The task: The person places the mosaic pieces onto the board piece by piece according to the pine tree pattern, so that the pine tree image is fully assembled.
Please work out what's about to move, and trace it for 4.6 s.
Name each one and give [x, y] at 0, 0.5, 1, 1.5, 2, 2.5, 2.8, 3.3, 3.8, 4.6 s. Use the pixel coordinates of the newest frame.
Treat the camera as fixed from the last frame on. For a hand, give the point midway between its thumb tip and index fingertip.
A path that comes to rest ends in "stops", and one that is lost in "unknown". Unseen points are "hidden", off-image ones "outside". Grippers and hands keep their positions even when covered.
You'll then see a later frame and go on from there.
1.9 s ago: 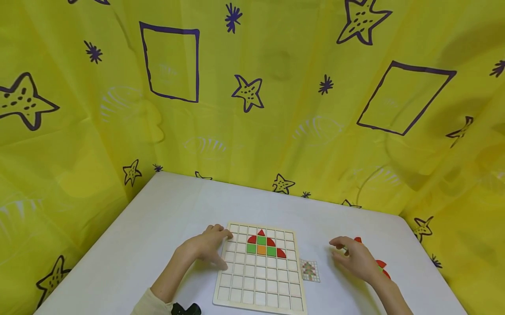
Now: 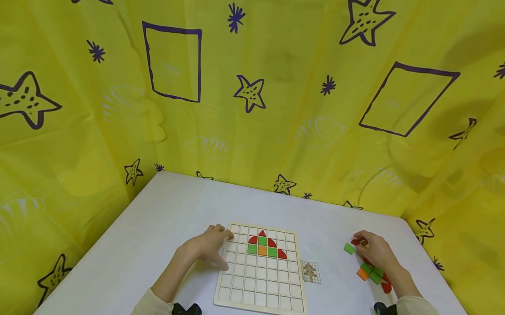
red quarter-circle mosaic piece: [356, 242] [354, 243] [346, 243] [331, 243] [314, 243] [296, 244] [287, 244] [273, 246] [258, 249] [244, 248]
right hand: [360, 244] [358, 247] [350, 248] [335, 247] [320, 247] [301, 248] [292, 249] [278, 251] [263, 253] [248, 250]

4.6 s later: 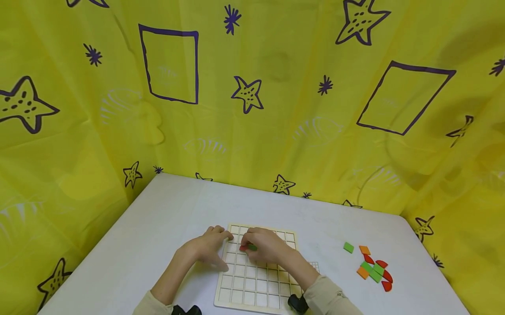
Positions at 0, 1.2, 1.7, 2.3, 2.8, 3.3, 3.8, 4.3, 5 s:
right hand: [248, 251] [246, 253] [259, 253] [281, 249] [300, 247] [317, 247] [332, 246] [344, 249] [352, 252]

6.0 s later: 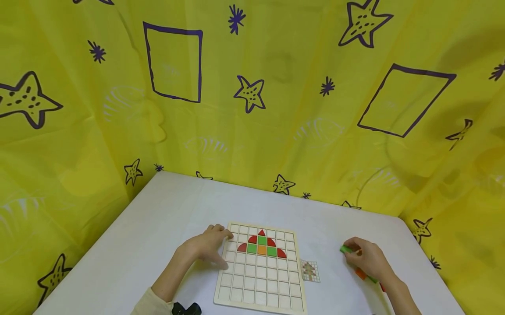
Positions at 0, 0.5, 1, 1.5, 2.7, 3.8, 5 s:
green square mosaic piece: [345, 249] [337, 251] [325, 250] [315, 250] [277, 254] [262, 260] [262, 260]
right hand: [348, 253] [339, 253] [329, 253] [319, 253] [280, 258] [265, 263] [295, 258]

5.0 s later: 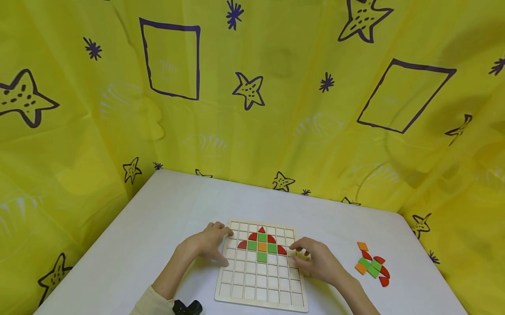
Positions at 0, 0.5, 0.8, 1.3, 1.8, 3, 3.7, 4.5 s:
red quarter-circle mosaic piece: [366, 255] [366, 255] [366, 255] [366, 255] [366, 255] [365, 253] [363, 252] [338, 254]
right hand: [295, 255] [313, 254] [324, 255] [341, 257] [357, 257] [368, 258] [365, 255] [339, 256]

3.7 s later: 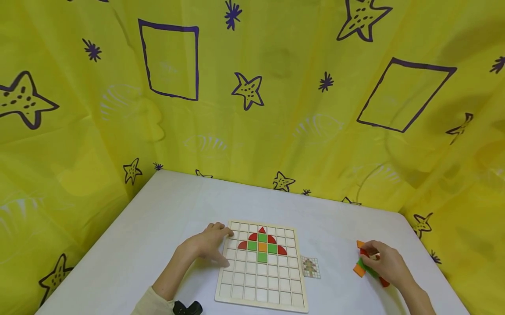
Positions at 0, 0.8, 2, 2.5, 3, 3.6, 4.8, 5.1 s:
red quarter-circle mosaic piece: [364, 252] [338, 254] [298, 257] [281, 259] [274, 260] stops
right hand: [365, 255] [339, 256] [298, 261] [281, 263] [275, 263] [274, 262] [315, 263] [333, 262]

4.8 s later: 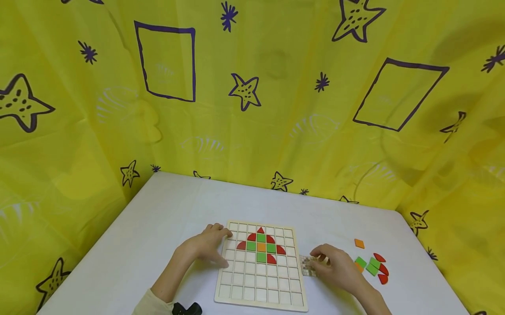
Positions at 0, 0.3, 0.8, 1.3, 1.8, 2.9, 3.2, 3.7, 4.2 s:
right hand: [314, 262] [331, 261] [352, 261] [375, 262] [381, 261] [382, 258] [380, 258] [382, 258] [375, 254]

